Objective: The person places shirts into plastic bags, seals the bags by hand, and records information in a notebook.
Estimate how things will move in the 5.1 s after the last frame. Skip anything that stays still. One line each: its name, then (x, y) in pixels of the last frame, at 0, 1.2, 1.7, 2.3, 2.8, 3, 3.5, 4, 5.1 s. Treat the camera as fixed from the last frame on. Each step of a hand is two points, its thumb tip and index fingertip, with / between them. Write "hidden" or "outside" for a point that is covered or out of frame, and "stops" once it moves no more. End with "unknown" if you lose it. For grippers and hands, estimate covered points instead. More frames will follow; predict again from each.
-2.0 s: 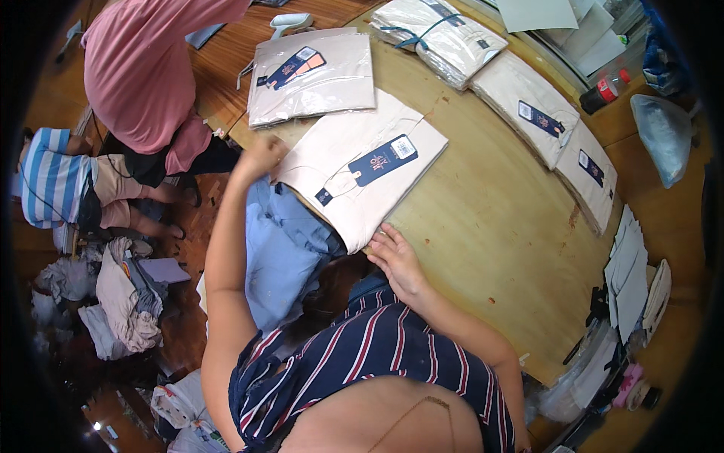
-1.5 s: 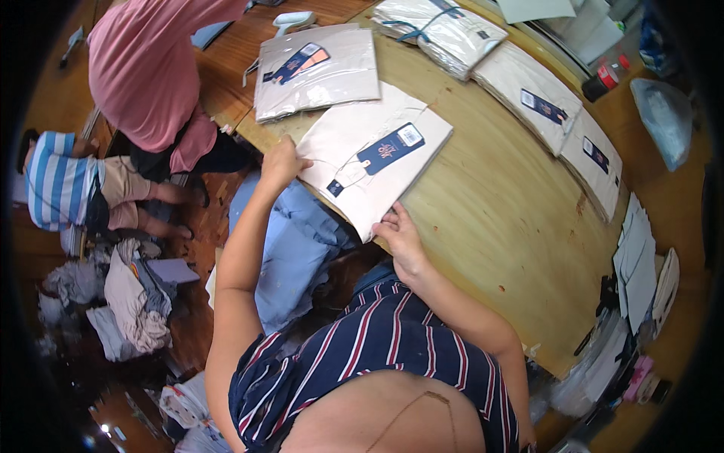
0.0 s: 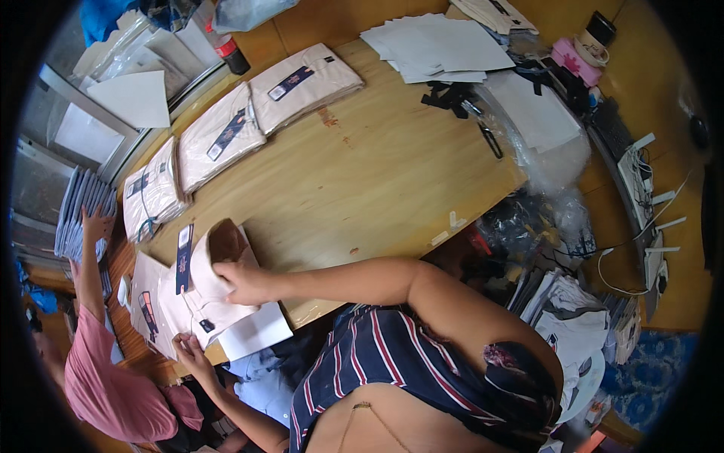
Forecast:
folded cream shirt with tag: (204, 283) (274, 219) (285, 214) stops
clear plastic bag: hidden hidden (400, 149) (398, 151) (402, 154) (404, 155) (396, 158) (396, 160) (435, 212)
white backing sheet: hidden hidden (388, 132) (386, 133) (389, 136) (390, 137) (386, 142) (384, 141) (409, 188)
left hand: (193, 336)/(188, 335) (348, 217)/(338, 201) (385, 189)/(380, 166) (445, 204)/(456, 169) unknown
right hand: (229, 300)/(221, 280) (448, 160)/(447, 149) (469, 216)/(463, 200) (469, 177)/(467, 167) (482, 192)/(481, 192) (486, 209)/(488, 204) (458, 205)/(456, 184) (478, 225)/(484, 203) (468, 244)/(469, 236)

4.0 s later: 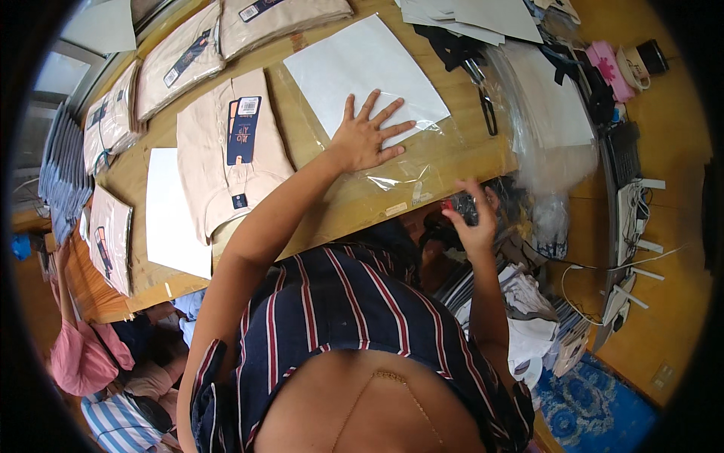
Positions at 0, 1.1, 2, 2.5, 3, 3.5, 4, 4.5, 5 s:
clear plastic bag: (371, 108) (404, 175) (319, 159) (319, 184) (287, 164) (176, 117) (117, 54) (211, 51) (223, 75)
white backing sheet: (364, 82) (379, 137) (530, 79) (508, 40) stops
left hand: (402, 148)/(412, 121) (344, 101)/(336, 75) (187, 208)/(180, 213) (341, 111)/(335, 84) (294, 78)/(311, 67) (92, 79)/(107, 29) (70, 119)/(66, 109) (188, 112)/(186, 107) (199, 147)/(197, 147)
right hand: (446, 208)/(460, 186) (431, 220)/(435, 212) (558, 130)/(564, 127) (380, 203)/(388, 176) (373, 186)/(370, 158) (277, 22)/(296, 52) outside (282, 58)/(283, 52) (299, 86)/(300, 80)

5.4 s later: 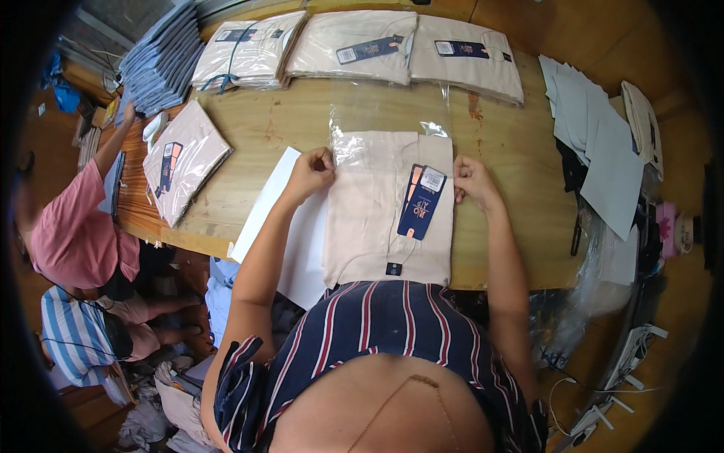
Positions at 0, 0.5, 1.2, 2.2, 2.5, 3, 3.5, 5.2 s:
folded cream shirt with tag: (390, 208) (390, 208) (390, 208) (534, 230) (516, 217) (513, 207) (500, 210) (509, 236)
clear plastic bag: (391, 113) (390, 193) (426, 188) (563, 250) (536, 241) (511, 212) (497, 215) (509, 236)
left hand: (331, 173)/(328, 169) (323, 255)/(324, 257) (409, 291)/(419, 289) (578, 199)/(589, 163) (543, 115)/(551, 99) (439, 231)/(446, 230) (450, 196)/(449, 204) (470, 158)/(461, 144)
right hand: (450, 180)/(456, 176) (452, 278)/(452, 276) (516, 240)/(522, 234) (579, 285)/(589, 262) (616, 213)/(612, 194) (534, 274)/(532, 268) (538, 257)/(532, 255) (571, 221)/(590, 212)

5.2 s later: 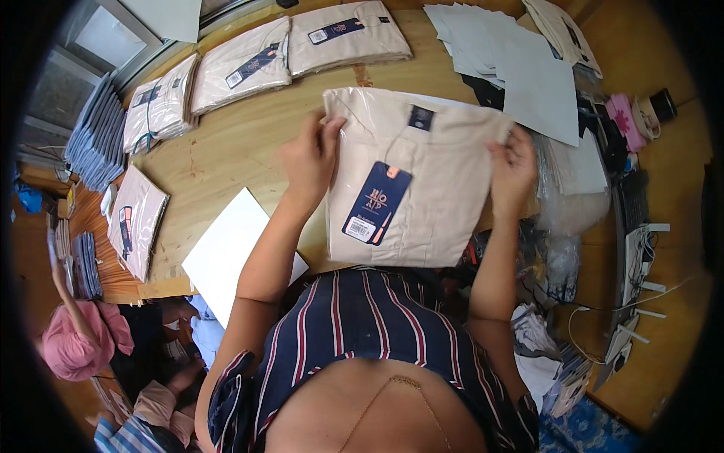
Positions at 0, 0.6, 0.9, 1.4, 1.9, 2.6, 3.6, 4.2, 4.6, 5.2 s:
folded cream shirt with tag: (409, 179) (395, 182) (395, 182) (395, 182) (395, 182) (395, 182) (310, 198) (301, 244) (301, 244) hidden
clear plastic bag: (409, 179) (395, 182) (395, 182) (395, 182) (395, 182) (395, 182) (310, 198) (301, 244) (301, 244) hidden
white backing sheet: (230, 249) (230, 249) (230, 249) (230, 249) (242, 258) (515, 78) (525, 84) stops
stack of bagged cream shirts: (241, 65) (241, 65) (241, 65) (241, 65) (241, 65) (241, 65) (232, 69) (280, 131) (326, 189) (330, 245)
stack of bagged cream shirts: hidden hidden hidden hidden hidden hidden hidden (235, 76) (240, 70) (230, 107)
left hand: (341, 122)/(328, 114) (403, 172)/(397, 145) unknown
right hand: (487, 141)/(507, 124) (410, 155)/(422, 132) unknown

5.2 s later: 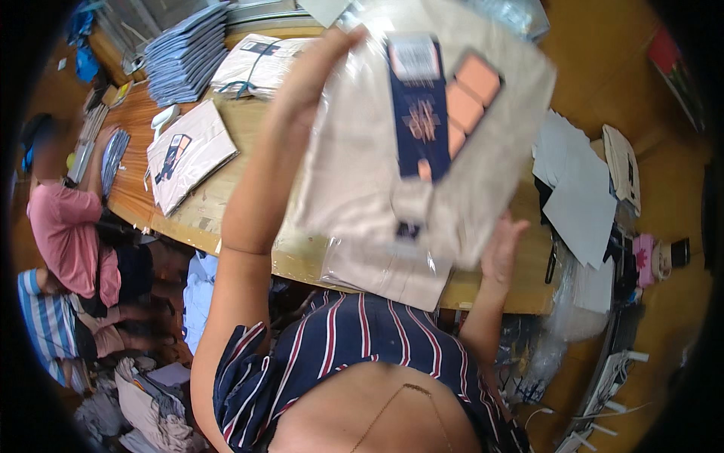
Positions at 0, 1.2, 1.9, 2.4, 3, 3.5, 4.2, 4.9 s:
white backing sheet: (580, 211) (580, 211) (580, 211) (580, 211) (573, 153) (554, 146) (554, 146) hidden
stack of bagged cream shirts: (424, 130) (383, 221) stops
pile of white sheets: (562, 161) (562, 161) (562, 161) (562, 161) (562, 161) (562, 161) (561, 160) (575, 138)
left hand: (365, 28)/(372, 37) (261, 223)/(254, 214) (180, 159)/(184, 154) (231, 139)/(219, 141) (460, 242)/(448, 212) (513, 271)/(517, 247) (555, 188)/(554, 193) (586, 173)/(588, 156)
right hand: (526, 221)/(494, 189) (444, 110)/(439, 82) (468, 176)/(475, 152) (550, 274)/(567, 273) (586, 177)/(599, 174) (592, 187)/(595, 188) (582, 223)/(594, 196) (574, 202)/(583, 178)

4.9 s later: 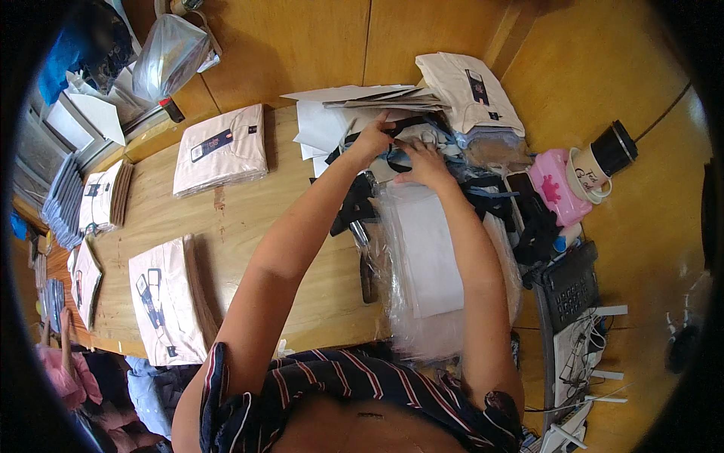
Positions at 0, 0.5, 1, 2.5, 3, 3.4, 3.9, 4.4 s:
pile of white sheets: (368, 102) (363, 104) (349, 113) (323, 149) stops
small yellow notebook: (423, 160) (423, 160) (430, 159) (299, 264) (294, 265) (271, 279) stops
pink pen: hidden hidden hidden (306, 263) (341, 227) (353, 257) (356, 262) (351, 252)
left hand: (392, 135)/(390, 112) (384, 165)/(386, 154) (424, 160)/(419, 154) (275, 306)/(292, 313) (315, 325)/(308, 298) (307, 335)/(297, 301) (313, 329)/(304, 296) unknown
right hand: (402, 175)/(400, 141) (419, 112)/(421, 114) (415, 118)/(418, 120) (312, 246)/(321, 228) (337, 231)/(335, 210) (371, 242)/(353, 248) (325, 250)/(330, 260) (329, 248)/(332, 262)

